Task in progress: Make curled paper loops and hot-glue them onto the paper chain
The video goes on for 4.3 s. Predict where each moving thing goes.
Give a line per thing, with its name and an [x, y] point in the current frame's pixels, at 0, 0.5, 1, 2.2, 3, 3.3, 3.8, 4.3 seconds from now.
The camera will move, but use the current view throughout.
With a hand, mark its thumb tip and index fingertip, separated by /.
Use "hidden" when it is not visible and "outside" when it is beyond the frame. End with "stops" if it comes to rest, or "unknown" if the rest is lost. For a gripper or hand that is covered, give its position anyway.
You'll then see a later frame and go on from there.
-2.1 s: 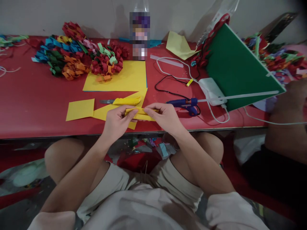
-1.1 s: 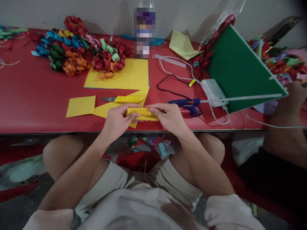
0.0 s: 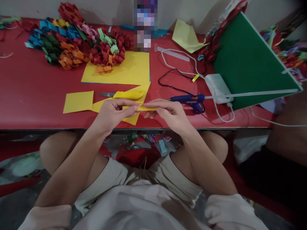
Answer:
left hand: [139, 108]/[137, 104] [142, 110]/[139, 108] [137, 105]/[135, 109] [139, 107]/[140, 106] [141, 107]/[140, 103] [143, 107]/[140, 105] [143, 109]/[142, 108] [142, 108]/[139, 107]
right hand: [153, 108]/[143, 107] [145, 110]/[143, 107] [150, 110]/[140, 110] [147, 108]/[143, 105] [147, 105]/[143, 102] [146, 106]/[142, 104] stops

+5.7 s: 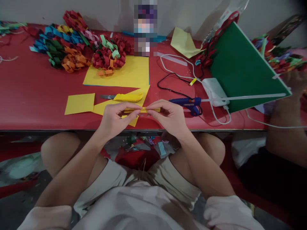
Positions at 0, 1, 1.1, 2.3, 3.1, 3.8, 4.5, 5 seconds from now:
narrow folded yellow paper strip: [143, 111] [144, 115] [144, 115] [134, 107] [137, 118] [134, 112] [154, 96] [133, 103]
left hand: [140, 112]/[141, 108] [141, 117]/[142, 116] [140, 116]/[142, 115] [131, 108]/[131, 107] [140, 118]/[139, 121] [133, 108]/[130, 113] [120, 95]/[121, 84] [125, 95]/[127, 91]
right hand: [149, 111]/[147, 109] [146, 115]/[144, 117] [147, 114]/[144, 117] [148, 104]/[144, 108] [139, 136]/[127, 135] [138, 119]/[138, 113] [156, 100]/[155, 100] [139, 108]/[137, 103]

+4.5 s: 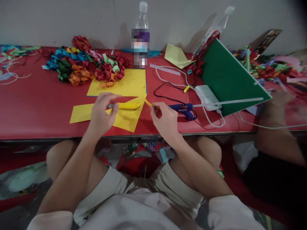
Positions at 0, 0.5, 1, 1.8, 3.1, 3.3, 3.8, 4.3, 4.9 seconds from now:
narrow folded yellow paper strip: [150, 104] [131, 111] [128, 108] [140, 116] stops
blue hot glue gun: [182, 109] [182, 109] [182, 109] [182, 109] [181, 109] [179, 109] [163, 124] [151, 123] [159, 120]
left hand: [120, 104]/[121, 95] [124, 104]/[126, 101] [125, 108]/[126, 102] [131, 119]/[137, 114] [131, 120]/[133, 119] [132, 120]/[136, 118] [130, 122]/[136, 117] [130, 120]/[133, 119] [130, 120]/[133, 120]
right hand: [151, 108]/[151, 108] [137, 115]/[135, 110] [140, 109]/[138, 107] [149, 116]/[144, 113] [182, 115]/[186, 109] [176, 115]/[177, 113] [160, 131]/[163, 131] [149, 128]/[155, 127] [157, 126]/[164, 127]

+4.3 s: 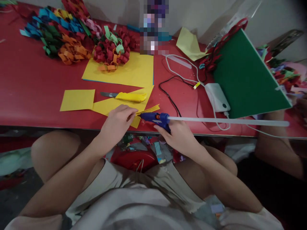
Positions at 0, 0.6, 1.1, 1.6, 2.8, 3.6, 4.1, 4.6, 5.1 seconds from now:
narrow folded yellow paper strip: [145, 111] [146, 111] [146, 112] [146, 112] [143, 113] [146, 113] [145, 114] [141, 108] [136, 103]
blue hot glue gun: [157, 119] [166, 117] [176, 113] [193, 110] stops
left hand: [134, 114]/[137, 113] [135, 114]/[138, 114] [135, 114]/[138, 114] [134, 114]/[138, 114] [129, 123]/[139, 118] [138, 119]/[137, 119] [143, 113]/[143, 113] [134, 103]/[135, 104] [122, 95]/[123, 98]
right hand: [156, 125]/[160, 124] [164, 123]/[170, 124] [172, 120]/[178, 123] [186, 117]/[189, 123] [148, 124]/[145, 112] [159, 121]/[157, 110] [154, 115]/[153, 113] [152, 111]/[146, 114] [150, 112]/[147, 115]

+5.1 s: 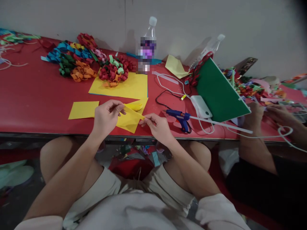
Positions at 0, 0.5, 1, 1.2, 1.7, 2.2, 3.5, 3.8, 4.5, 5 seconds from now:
narrow folded yellow paper strip: [134, 112] [144, 102] [139, 98] stops
small yellow paper rectangle: [83, 110] [81, 111] [82, 101] [110, 105] [137, 116] [140, 122] [140, 125] [140, 123] [143, 116] [142, 116]
left hand: [123, 105]/[123, 107] [105, 105]/[104, 99] [85, 104]/[87, 99] [106, 105]/[105, 90] [132, 112]/[130, 108] [135, 116]/[135, 115] [140, 119]/[137, 118] [137, 116]/[138, 116] [141, 119]/[138, 111] [140, 115]/[136, 108]
right hand: [145, 118]/[143, 121] [146, 98]/[146, 108] [135, 109]/[135, 104] [135, 112]/[133, 103] [148, 113]/[144, 114] [153, 119]/[143, 115] [143, 120]/[142, 119] [146, 118]/[143, 118] [150, 117]/[145, 112] [145, 120]/[144, 111]

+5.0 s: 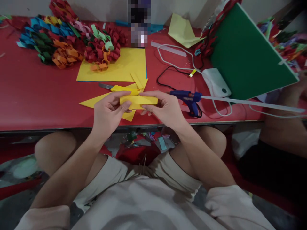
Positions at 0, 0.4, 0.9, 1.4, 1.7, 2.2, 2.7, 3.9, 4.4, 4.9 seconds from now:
left hand: [134, 101]/[130, 93] [135, 103]/[131, 96] [134, 105]/[132, 102] [135, 103]/[134, 105] [137, 106]/[135, 103] [133, 106]/[134, 103] [137, 108]/[134, 103] [133, 106]/[132, 104] [131, 106]/[135, 101] [135, 104]/[135, 102]
right hand: [140, 106]/[140, 95] [141, 103]/[141, 96] [138, 109]/[141, 99] [138, 112]/[140, 101] [138, 113]/[140, 103] [147, 105]/[139, 102] [142, 108]/[138, 101] [140, 110]/[138, 102] [145, 106]/[139, 101] [143, 103]/[138, 104]

